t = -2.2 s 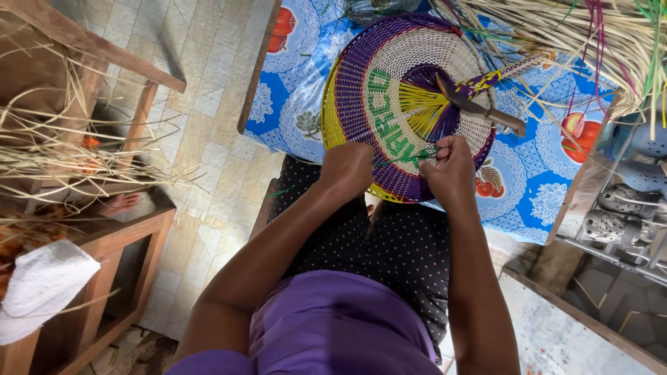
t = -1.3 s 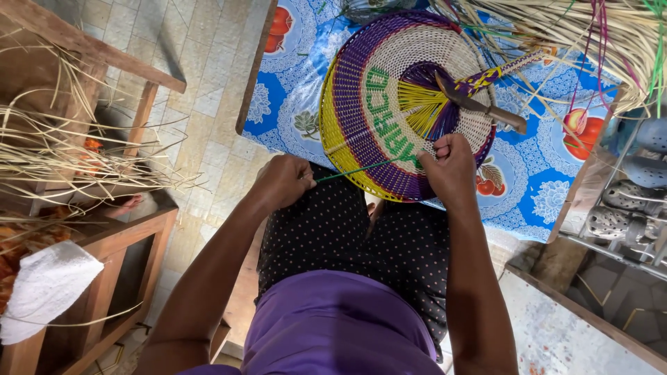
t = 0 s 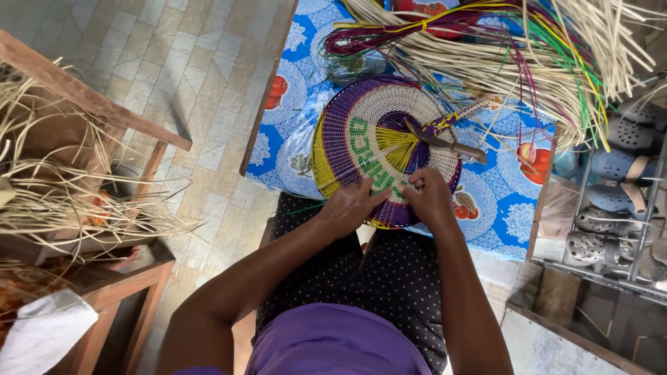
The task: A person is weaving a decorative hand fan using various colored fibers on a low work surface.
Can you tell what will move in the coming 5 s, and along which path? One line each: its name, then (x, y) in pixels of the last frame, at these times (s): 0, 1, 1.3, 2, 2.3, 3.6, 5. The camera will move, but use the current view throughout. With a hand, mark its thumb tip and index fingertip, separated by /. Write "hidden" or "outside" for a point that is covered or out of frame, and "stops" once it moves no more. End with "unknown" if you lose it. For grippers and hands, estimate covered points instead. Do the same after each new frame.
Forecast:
wooden-handled knife: (445, 144) (426, 139) (421, 139) (438, 189) (404, 211) (400, 208) hidden
green fiber strip: (311, 208) (316, 209) (321, 208) (298, 198) (317, 208) (318, 204) (422, 208)
left hand: (373, 200)/(391, 188) (388, 205)/(403, 194) (392, 208)/(404, 190) (363, 204)/(346, 190) (370, 196)/(363, 199) (374, 193)/(370, 197) (333, 223)/(337, 227)
right hand: (399, 189)/(412, 183) (430, 140)/(435, 124) (423, 141)/(426, 126) (439, 197)/(429, 178) (404, 210)/(393, 197) (398, 206)/(386, 200) unknown

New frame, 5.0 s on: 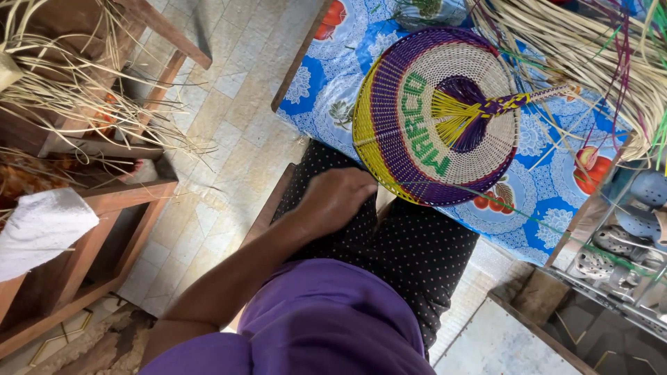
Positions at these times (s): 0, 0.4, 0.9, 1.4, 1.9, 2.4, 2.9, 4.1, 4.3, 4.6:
round woven hand fan: (436, 117) (436, 117) (436, 117) (436, 117) (436, 117) (432, 146) (425, 162) (431, 134) stops
wooden-handled knife: hidden (459, 213) (441, 210) (437, 220) (430, 225) (516, 266) (528, 272) (491, 199) (489, 195) (486, 187)
green fiber strip: (479, 195) (430, 200) (412, 187) (410, 218) (465, 230) (487, 228) (496, 225) (455, 209) (453, 199) (443, 178)
left hand: (374, 188)/(375, 193) (418, 194)/(425, 199) (406, 179)/(408, 170) (398, 213)/(394, 217) (397, 216)/(392, 217) (368, 182)/(380, 176) (411, 232)/(407, 242) (409, 169)/(419, 165) stops

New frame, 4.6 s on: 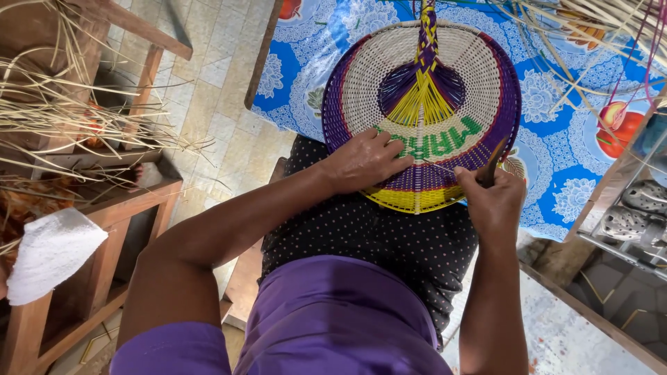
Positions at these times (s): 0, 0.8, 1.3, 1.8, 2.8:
wooden-handled knife: (489, 172) (488, 168) (495, 172) (490, 166) (452, 153)
green fiber strip: (440, 166) (443, 167) (448, 169) (444, 166) (419, 162)
left hand: (399, 159)/(409, 156) (399, 160)/(405, 157) (397, 160)/(406, 157) (398, 162)/(408, 156) (403, 167)/(401, 139)
right hand: (459, 169)/(464, 182) (460, 167)/(467, 176) (469, 172)/(475, 178) (463, 172)/(470, 177) (429, 165)/(440, 168)

